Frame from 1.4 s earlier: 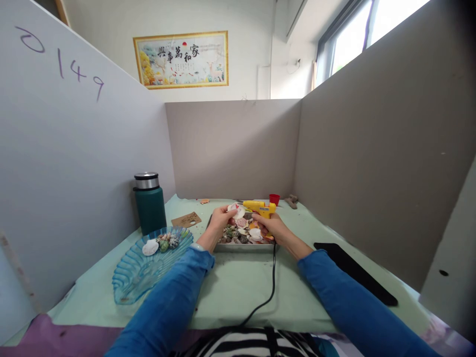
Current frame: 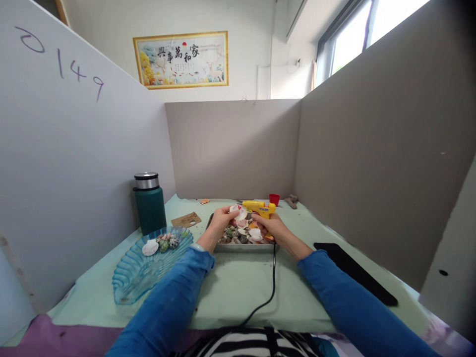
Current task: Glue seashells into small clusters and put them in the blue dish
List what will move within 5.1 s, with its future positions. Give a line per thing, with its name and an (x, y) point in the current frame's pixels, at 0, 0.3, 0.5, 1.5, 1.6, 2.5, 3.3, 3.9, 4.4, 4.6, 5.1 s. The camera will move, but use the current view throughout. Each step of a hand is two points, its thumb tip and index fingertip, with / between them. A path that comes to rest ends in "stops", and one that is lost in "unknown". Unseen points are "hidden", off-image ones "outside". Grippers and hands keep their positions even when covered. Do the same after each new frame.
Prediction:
white and pink seashell cluster: (238, 212) (238, 211) (239, 212) (237, 211) (238, 212) (244, 218) stops
left hand: (242, 212)/(240, 211) (242, 212)/(240, 210) (242, 212)/(240, 210) (243, 213)/(240, 211) (243, 213)/(240, 211) (253, 216)/(246, 215) (252, 214)/(251, 215) (253, 216)/(251, 219) (251, 215)/(252, 215) (251, 215)/(251, 216) (247, 211)/(248, 213)

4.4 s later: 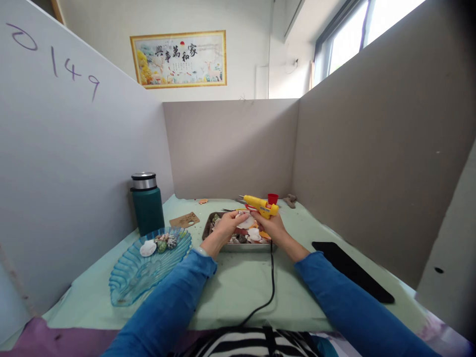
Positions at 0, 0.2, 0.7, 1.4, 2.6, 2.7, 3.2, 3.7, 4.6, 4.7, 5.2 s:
white and pink seashell cluster: (246, 220) (246, 220) (243, 219) (234, 217) (232, 214) (232, 214) (233, 212) (234, 211) stops
left hand: (250, 214)/(250, 215) (250, 215)/(250, 216) (245, 211)/(247, 213) (237, 208)/(237, 212) (233, 205)/(230, 209) (234, 207)/(231, 209) (238, 207)/(233, 209) (238, 206)/(235, 209) (238, 206)/(236, 210) stops

